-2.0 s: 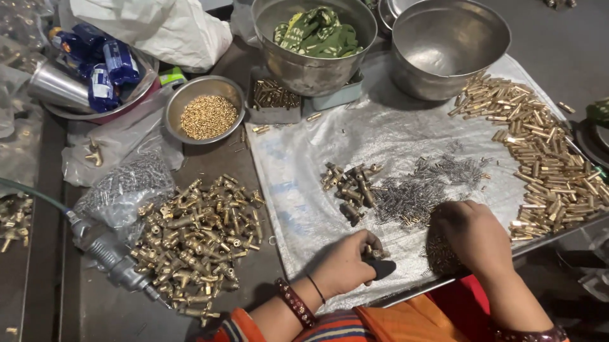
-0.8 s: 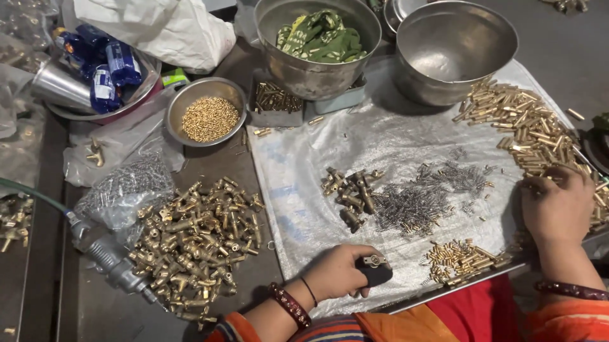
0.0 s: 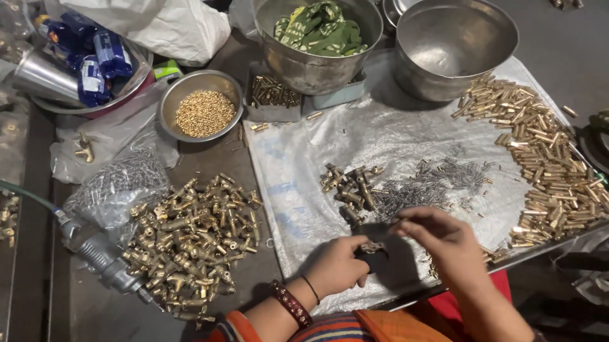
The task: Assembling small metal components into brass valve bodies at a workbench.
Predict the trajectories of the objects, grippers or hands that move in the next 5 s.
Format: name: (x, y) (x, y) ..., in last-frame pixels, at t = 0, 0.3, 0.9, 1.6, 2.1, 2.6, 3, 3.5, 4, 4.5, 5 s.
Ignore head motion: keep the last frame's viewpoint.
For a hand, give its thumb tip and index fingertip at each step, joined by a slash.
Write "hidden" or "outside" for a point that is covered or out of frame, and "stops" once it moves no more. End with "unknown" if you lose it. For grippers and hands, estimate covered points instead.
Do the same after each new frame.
brass valve body: (371, 247) (377, 255) (374, 255) (369, 255) (366, 256) (357, 248) (360, 254) hidden hidden hidden hidden
brass valve body: (366, 192) (366, 192) (366, 192) (366, 192) (366, 192) (366, 192) (366, 192) (366, 192) (371, 220) (375, 250) (395, 265)
left hand: (365, 267)/(377, 247) (370, 275)/(383, 267) (367, 273)/(377, 266) (374, 250)/(377, 269) (365, 246)/(374, 264) (360, 225)/(368, 258) (356, 234)/(366, 244) (365, 241)/(373, 258) (363, 255)/(373, 237) (372, 261)/(383, 229) (388, 267)/(397, 254)
right hand: (412, 225)/(407, 213) (394, 246)/(387, 237) (388, 252)/(385, 241) (487, 226)/(485, 215) (455, 248)/(454, 239) (427, 243)/(432, 236) (374, 259)/(376, 250) (385, 235)/(388, 223) (379, 223)/(379, 209) (484, 224)/(481, 209) (457, 223)/(460, 216)

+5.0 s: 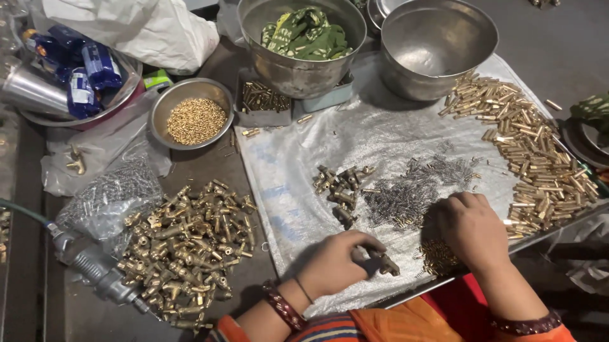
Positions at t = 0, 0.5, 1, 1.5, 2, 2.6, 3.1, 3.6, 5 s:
brass valve body: hidden hidden hidden hidden hidden (350, 284) (338, 277) (335, 271) (328, 279)
brass valve body: (383, 260) (378, 254) (370, 255) (373, 246) (374, 260) (364, 263) (355, 266) (344, 254) (337, 256)
left hand: (376, 263)/(384, 250) (373, 270)/(377, 250) (368, 269)/(371, 247) (368, 262)/(369, 247) (366, 274)/(378, 260) (368, 259)/(374, 273) (359, 256)/(367, 269) (340, 236)/(352, 251) (335, 220)/(344, 246)
right hand: (442, 215)/(444, 207) (406, 261)/(404, 251) (385, 266)/(386, 252) (472, 243)/(474, 235) (414, 240)/(407, 228) (382, 268)/(378, 254) (479, 216)/(481, 205) (380, 259)/(367, 240) (370, 243)/(365, 223)

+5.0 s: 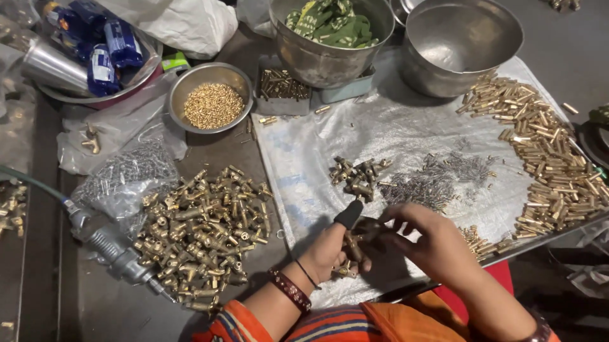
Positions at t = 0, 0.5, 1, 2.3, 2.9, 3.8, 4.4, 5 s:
brass valve body: (343, 271) (339, 267) (347, 280) (349, 288) (351, 283) (344, 282) (345, 275) (340, 271)
brass valve body: hidden (352, 227) (368, 239) (374, 254) (372, 246) (367, 250) (363, 253) (352, 247)
left hand: (352, 213)/(360, 239) (329, 196)/(372, 221) (370, 251)/(383, 243) (367, 268)/(387, 257) (369, 261)/(385, 246) (367, 259)/(377, 259) (365, 237)/(376, 254) (351, 225)/(362, 236)
right hand: (390, 236)/(386, 216) (465, 212)/(470, 197) (466, 218)/(469, 207) (370, 221)/(359, 202) (394, 233)/(390, 226) (381, 250)/(379, 239) (477, 230)/(486, 228) (380, 242)/(378, 231)

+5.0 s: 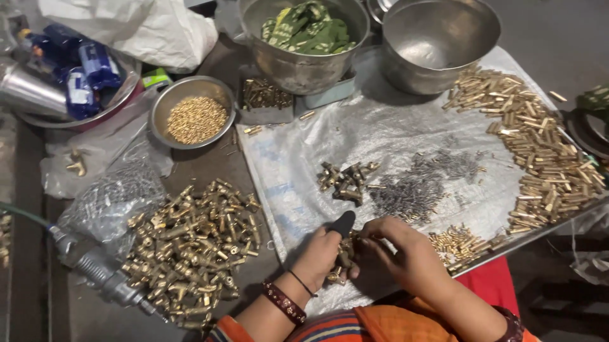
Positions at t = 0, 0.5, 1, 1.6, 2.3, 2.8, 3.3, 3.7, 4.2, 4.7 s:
brass valve body: (347, 195) (347, 195) hidden hidden (323, 218) (345, 210) (364, 265) (384, 251) (385, 247) (388, 244)
left hand: (343, 228)/(355, 238) (351, 234)/(360, 244) (334, 231)/(348, 243) (224, 256)/(205, 225) (329, 234)/(327, 206) (353, 229)/(361, 208) (363, 282)/(370, 272) (380, 267)/(396, 258) (377, 266)/(396, 251) (380, 266)/(399, 249)
right hand: (371, 245)/(368, 234) (366, 255)/(364, 243) (356, 217)/(346, 191) (353, 212)/(352, 198) (365, 283)/(357, 267) (433, 239)/(433, 227) (412, 232)/(414, 223) (416, 232)/(416, 218) (407, 241)/(397, 229) (437, 225)/(434, 213)

